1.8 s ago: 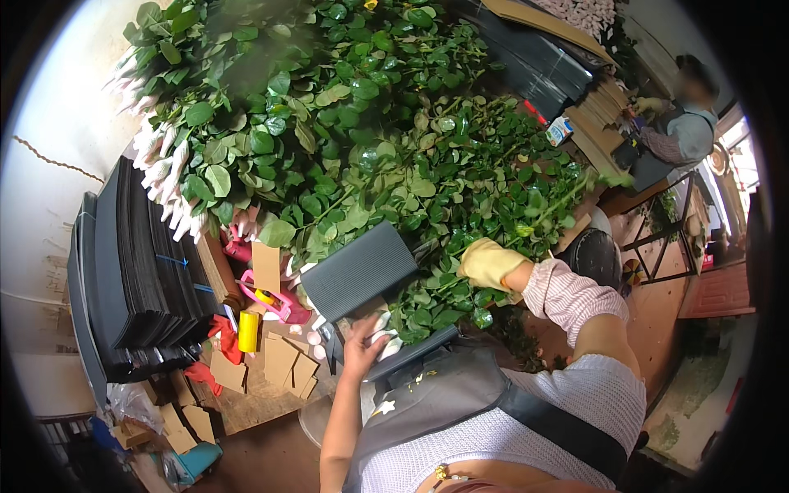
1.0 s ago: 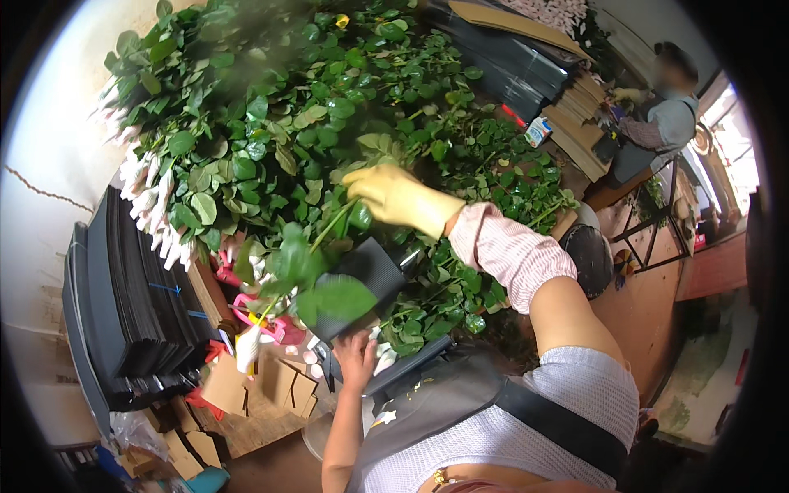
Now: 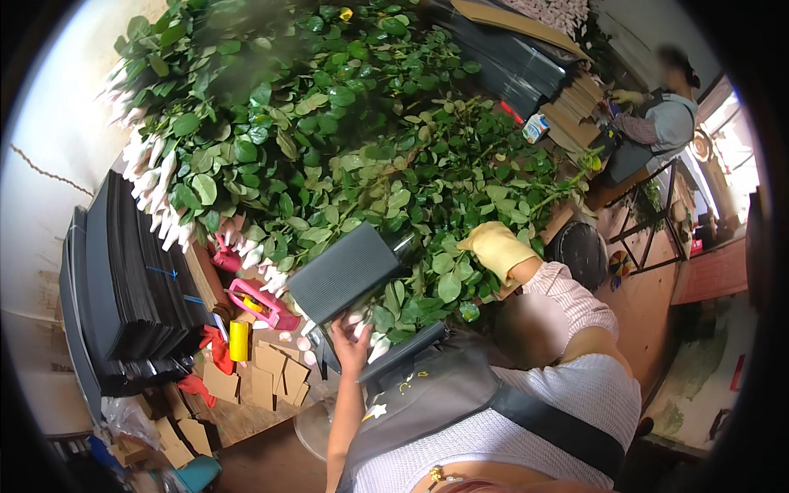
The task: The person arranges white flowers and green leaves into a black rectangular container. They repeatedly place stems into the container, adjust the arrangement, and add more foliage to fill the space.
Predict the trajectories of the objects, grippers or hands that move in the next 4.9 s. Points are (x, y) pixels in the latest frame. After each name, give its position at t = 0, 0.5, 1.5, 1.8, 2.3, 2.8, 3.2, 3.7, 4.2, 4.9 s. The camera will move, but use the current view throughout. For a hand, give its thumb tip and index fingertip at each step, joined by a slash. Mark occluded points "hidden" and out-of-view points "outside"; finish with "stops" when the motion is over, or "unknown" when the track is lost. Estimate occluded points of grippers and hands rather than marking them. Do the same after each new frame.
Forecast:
leafy rose with white-netted bud: hidden (394, 194) (363, 164) (352, 128) (488, 259) (402, 300) (406, 280) hidden hidden hidden
left hand: (367, 328)/(344, 313) (363, 330)/(351, 315) (363, 328)/(354, 317) (365, 326)/(352, 308) (373, 324)/(355, 309) (373, 321)/(361, 311) (353, 316)/(356, 311) (358, 318)/(357, 324) (337, 325)/(343, 327) (340, 335)/(343, 341)
right hand: (479, 247)/(462, 245) (416, 196)/(412, 191) (405, 157)/(399, 148) (425, 111)/(413, 100) (506, 207)/(497, 202) (396, 318)/(386, 294) (383, 295)/(383, 280) (386, 300)/(388, 289) (387, 299)/(386, 290) (388, 305)/(382, 284)

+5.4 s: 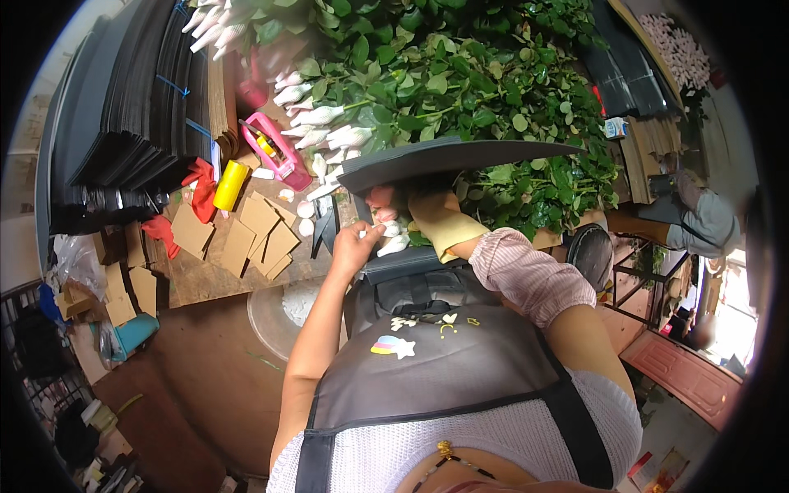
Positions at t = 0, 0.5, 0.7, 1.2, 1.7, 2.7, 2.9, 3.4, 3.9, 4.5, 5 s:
white mesh bud sleeve: (364, 234) (330, 236) hidden hidden hidden hidden hidden hidden hidden hidden hidden
left hand: (382, 227)/(371, 240) (314, 237)/(316, 252) (365, 252)/(348, 253) (375, 242)/(373, 255) (374, 241)/(374, 253) (399, 252)/(368, 210) (394, 255)/(369, 209) (391, 241)/(374, 206) (393, 241)/(375, 206) (391, 224)/(382, 211) (390, 223)/(371, 193)
right hand: (412, 218)/(413, 185) (412, 211)/(413, 189) (409, 235)/(406, 220) (407, 242)/(410, 234) (410, 247)/(406, 235) (400, 231)/(403, 223) (392, 221)/(382, 203) (393, 216)/(382, 199) (387, 213)/(373, 193) (399, 209)/(401, 197) (400, 205)/(396, 197)

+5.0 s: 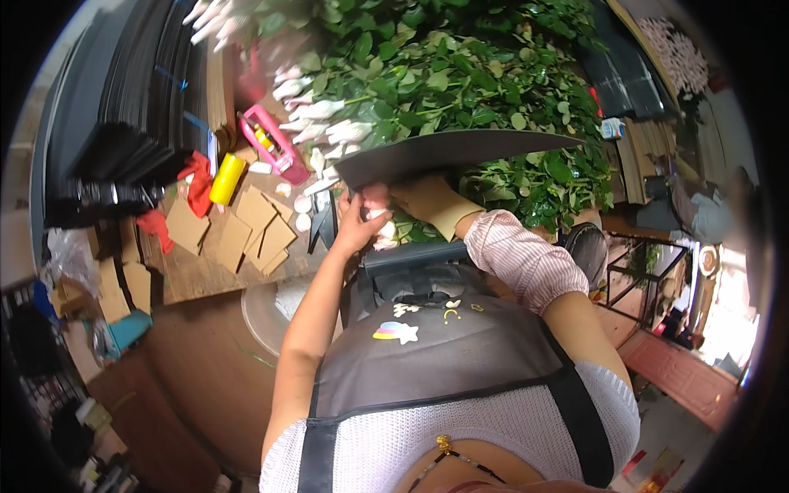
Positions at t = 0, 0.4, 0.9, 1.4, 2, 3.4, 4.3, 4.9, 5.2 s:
black corrugated wrapping sheet: (444, 153) (444, 153) (444, 153) (425, 128) (406, 230) (393, 188) (422, 200) stops
small brown cardboard piece: (255, 210) (255, 210) (255, 210) (255, 210) (255, 210) (288, 221) (391, 214) stops
leafy rose with white-netted bud: hidden hidden hidden hidden hidden hidden hidden (431, 114) (455, 85)
left hand: (388, 219)/(369, 188) (380, 208)/(373, 194) (379, 212)/(373, 196) (383, 209)/(374, 198) (376, 225)/(365, 220) (420, 217)/(421, 187) (324, 210)/(327, 203) (371, 233)/(377, 224) (371, 233)/(374, 223)
right hand: (398, 201)/(395, 193) (388, 194)/(381, 187) (367, 187)/(368, 180) (542, 135)/(539, 115) (423, 232)/(415, 197) (336, 212)/(325, 200) (411, 224)/(417, 232) (447, 110)/(446, 88) (495, 88)/(492, 91)

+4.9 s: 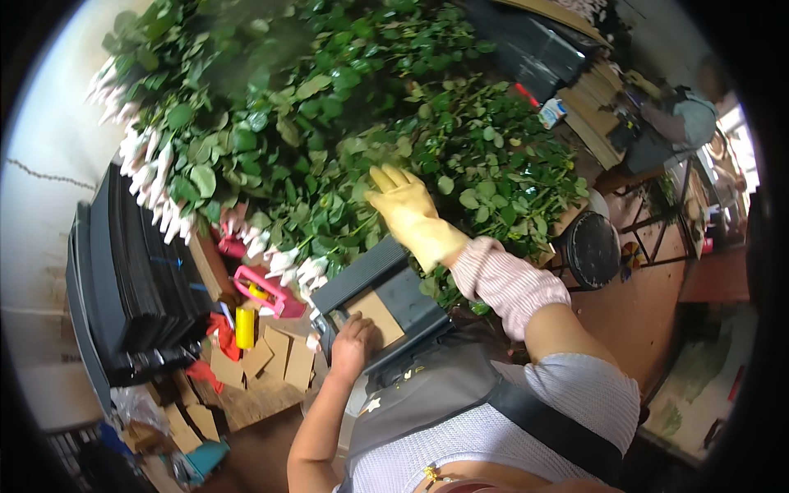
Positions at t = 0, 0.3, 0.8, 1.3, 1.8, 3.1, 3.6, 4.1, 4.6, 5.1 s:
leafy rose with white-netted bud: (370, 222) (362, 202) (385, 176) (307, 217) hidden hidden hidden hidden hidden hidden
leafy rose with white-netted bud: hidden hidden hidden hidden (382, 193) (414, 201) (468, 129) (430, 191) (478, 281) (447, 300)
leafy rose with white-netted bud: hidden hidden hidden hidden hidden (443, 307) (412, 224) (400, 263) (400, 263) (419, 228)
left hand: (371, 335)/(373, 326) (372, 334)/(372, 325) (371, 332)/(372, 322) (372, 334)/(370, 325) (376, 335)/(372, 324) (368, 351)/(379, 332) (369, 350)/(368, 325) (373, 339)/(370, 315) (377, 327)/(373, 308) (388, 340)/(374, 313)
right hand: (382, 211)/(371, 192) (397, 182)/(396, 186) (422, 165)/(411, 163) (345, 207)/(338, 210) (423, 184)/(416, 184) (464, 189)/(436, 180) (523, 116)/(491, 100) (512, 170)/(476, 154) (524, 255)/(506, 249) (474, 222)/(455, 211)

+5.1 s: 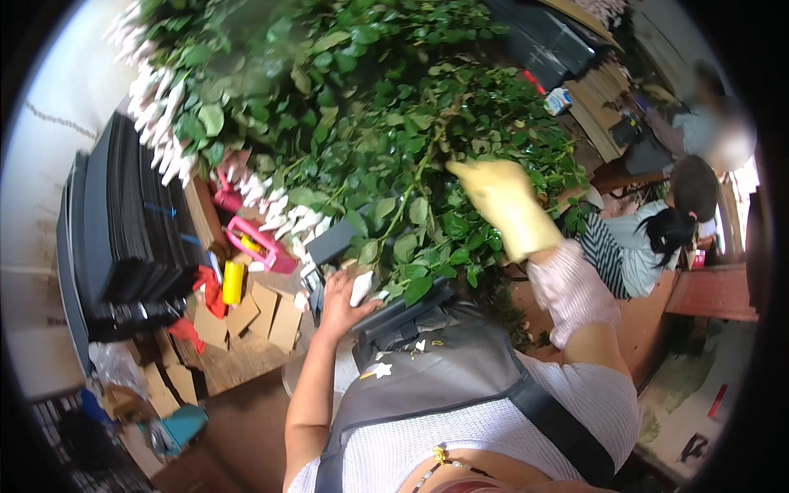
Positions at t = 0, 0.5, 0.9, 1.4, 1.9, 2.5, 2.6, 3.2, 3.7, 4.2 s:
leafy rose with white-netted bud: (422, 173) (326, 143) hidden hidden hidden hidden hidden hidden hidden hidden
leafy rose with white-netted bud: hidden hidden hidden (384, 124) (377, 88) hidden hidden hidden hidden hidden
leafy rose with white-netted bud: hidden hidden hidden hidden hidden (372, 125) (340, 111) (394, 116) hidden hidden
leafy rose with white-netted bud: hidden hidden hidden hidden hidden hidden hidden hidden (399, 120) (407, 169)
left hand: (378, 304)/(366, 274) (370, 295)/(363, 285) stops
right hand: (473, 185)/(455, 173) (358, 122)/(342, 119) (429, 191)/(420, 187) (404, 129)/(398, 126) (436, 82)/(423, 78) (394, 131)/(391, 128) (377, 103)/(369, 100) (436, 101)/(418, 102) (410, 132)/(408, 128) (446, 158)/(429, 156)

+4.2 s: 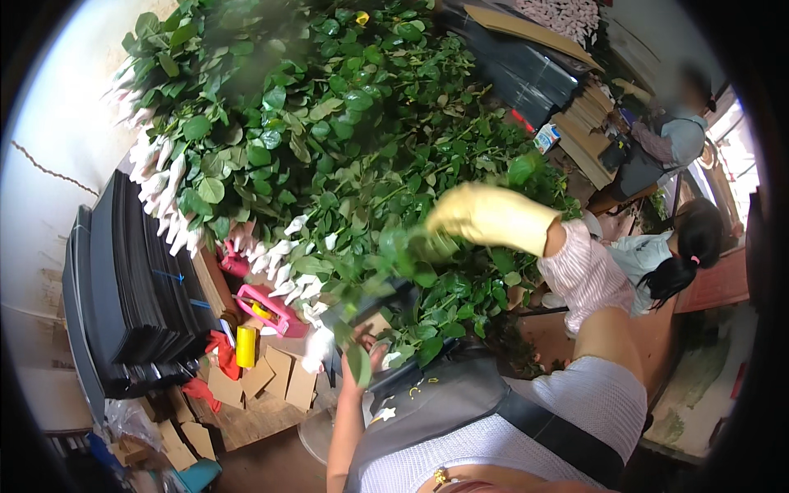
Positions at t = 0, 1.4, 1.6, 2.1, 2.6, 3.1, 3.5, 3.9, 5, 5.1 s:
leafy rose with white-netted bud: (417, 246) (445, 272) (442, 279) (438, 278) (438, 278) (438, 278) (438, 278) hidden hidden hidden
leafy rose with white-netted bud: hidden hidden hidden (385, 180) (370, 185) (362, 174) (373, 182) (456, 260) (435, 269) (435, 270)
white mesh bud sleeve: hidden hidden hidden hidden hidden (260, 231) (240, 235) (379, 317) (371, 314) (369, 316)
left hand: (385, 349)/(369, 330) (377, 342)/(362, 325) (376, 347)/(360, 321) (377, 346)/(360, 320) (380, 343)/(362, 320) (379, 346)/(363, 319) (377, 346)/(360, 317) (384, 339)/(367, 312) (365, 322)/(364, 324) (356, 330)/(359, 329)
right hand: (451, 223)/(434, 223) (466, 267)/(464, 267) (466, 279)/(460, 275) (389, 183)/(391, 181) (387, 179)/(386, 178) (385, 169)/(383, 170) (406, 173)/(387, 170) (490, 257)/(465, 242) (390, 301)/(396, 292) (390, 301)/(397, 293)

